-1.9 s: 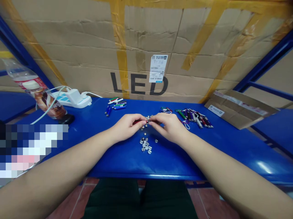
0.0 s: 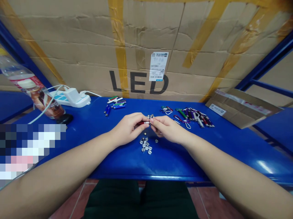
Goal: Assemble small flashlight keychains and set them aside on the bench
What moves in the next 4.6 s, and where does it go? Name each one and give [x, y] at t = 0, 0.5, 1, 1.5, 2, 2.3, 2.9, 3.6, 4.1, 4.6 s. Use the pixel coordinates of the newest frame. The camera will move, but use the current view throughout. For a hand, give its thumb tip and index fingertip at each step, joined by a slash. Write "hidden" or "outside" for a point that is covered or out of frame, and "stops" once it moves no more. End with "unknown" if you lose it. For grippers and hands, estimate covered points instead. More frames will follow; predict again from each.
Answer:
right hand: [148, 119]/[156, 130] [149, 122]/[155, 129] [148, 122]/[153, 129] [147, 121]/[154, 130] [148, 122]/[156, 128] [148, 121]/[153, 128] [148, 121]/[153, 129] [148, 122]/[156, 131] [149, 123]/[150, 127] [146, 122]/[152, 131]

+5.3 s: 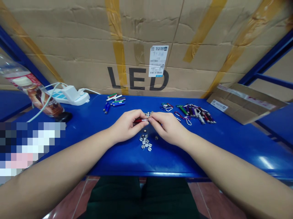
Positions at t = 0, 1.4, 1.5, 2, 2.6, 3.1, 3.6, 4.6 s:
red mini flashlight: [141, 120] [145, 120] [144, 119] [143, 121] [139, 118] [145, 122] [145, 122] [136, 116]
left hand: [147, 122]/[146, 122] [148, 122]/[146, 123] [148, 120]/[146, 122] [148, 123]/[146, 123] [148, 120]/[145, 121] [148, 123]/[146, 124] [148, 124]/[146, 125] [145, 117]/[144, 117]
right hand: [148, 119]/[153, 127] [149, 118]/[154, 126] [150, 118]/[154, 125] [149, 119]/[156, 127] [150, 120]/[151, 120] [150, 122]/[152, 127] [147, 121]/[152, 127] [153, 118]/[155, 123]

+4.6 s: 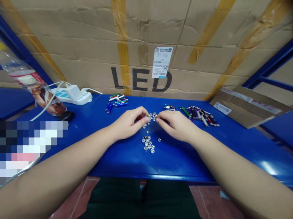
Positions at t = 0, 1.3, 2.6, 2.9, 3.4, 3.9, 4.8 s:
red mini flashlight: [140, 117] [141, 111] [143, 112] [146, 114] [144, 114] [140, 112] [143, 114]
red carabiner clip: hidden hidden [174, 109] [177, 97] [152, 113] [150, 112] [150, 109]
left hand: [148, 118]/[147, 119] [143, 114]/[143, 109] [145, 116]/[145, 111] [146, 112]/[148, 116] [154, 118]/[147, 120] [153, 116]/[143, 117] [151, 115]/[146, 116]
right hand: [157, 120]/[158, 125] [180, 110]/[176, 109] [175, 111]/[174, 107] [176, 101]/[173, 99] [149, 114]/[153, 112] [148, 116]/[153, 113] [150, 116]/[152, 108]

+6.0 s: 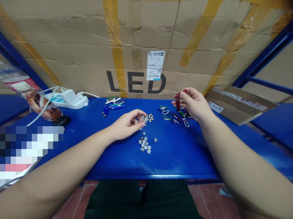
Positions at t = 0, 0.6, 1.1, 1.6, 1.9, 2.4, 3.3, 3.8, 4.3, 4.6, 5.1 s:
red mini flashlight: [178, 105] [179, 111] hidden hidden hidden hidden hidden hidden hidden hidden hidden
blue mini flashlight: [105, 110] [105, 110] [105, 109] [105, 109] [102, 106] [126, 110] [134, 122] [137, 123] [138, 124] [138, 124] [135, 122]
silver button battery: hidden hidden hidden hidden hidden hidden [155, 120] [144, 122] [143, 123] [143, 123] hidden
left hand: [145, 124]/[147, 118] [144, 125]/[146, 121] [108, 105]/[111, 103] [105, 114]/[106, 108] [104, 111]/[104, 105] [126, 111]/[130, 104] [135, 123]/[139, 121] [139, 127]/[143, 119] [140, 127]/[143, 120] [140, 127]/[143, 120] [137, 125]/[141, 122]
right hand: [178, 92]/[180, 94] [174, 105]/[175, 104] [181, 106]/[184, 104] [176, 109]/[177, 109] [177, 109]/[180, 110] [165, 111]/[166, 111] [157, 123]/[156, 125] [147, 123]/[150, 126] [146, 125]/[147, 127] [147, 125]/[147, 127] [154, 124]/[151, 124]

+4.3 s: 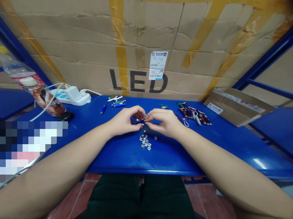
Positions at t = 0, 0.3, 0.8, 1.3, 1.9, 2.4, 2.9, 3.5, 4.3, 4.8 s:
silver button battery: hidden hidden hidden [152, 123] [146, 122] [145, 124] hidden hidden hidden hidden
silver button battery: hidden hidden hidden hidden hidden hidden hidden hidden [144, 127] [156, 128]
right hand: [147, 122]/[149, 125] [149, 123]/[149, 125] [155, 123]/[152, 122] [154, 125]/[154, 126] [148, 123]/[149, 125] [148, 125]/[147, 129] [152, 120]/[150, 119] [153, 121]/[149, 119] [149, 129]/[143, 129] [161, 132]/[157, 134]

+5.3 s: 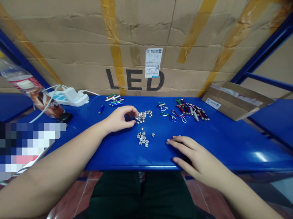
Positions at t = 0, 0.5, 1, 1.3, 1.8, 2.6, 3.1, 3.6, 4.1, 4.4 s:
silver button battery: [168, 143] [178, 167] [142, 120] [138, 121] hidden hidden hidden hidden hidden hidden
left hand: [134, 121]/[137, 117] [135, 121]/[138, 117] [136, 124]/[139, 118] [136, 125]/[134, 119] [136, 124]/[138, 119] [137, 125]/[139, 118] [137, 125]/[139, 119] [137, 126]/[140, 120] stops
right hand: [174, 156]/[167, 142] [180, 168]/[178, 174] [145, 122]/[143, 123] [141, 122]/[138, 122] [154, 114]/[151, 113] [153, 123]/[151, 123] [154, 123]/[154, 125] [153, 125]/[153, 126] stops

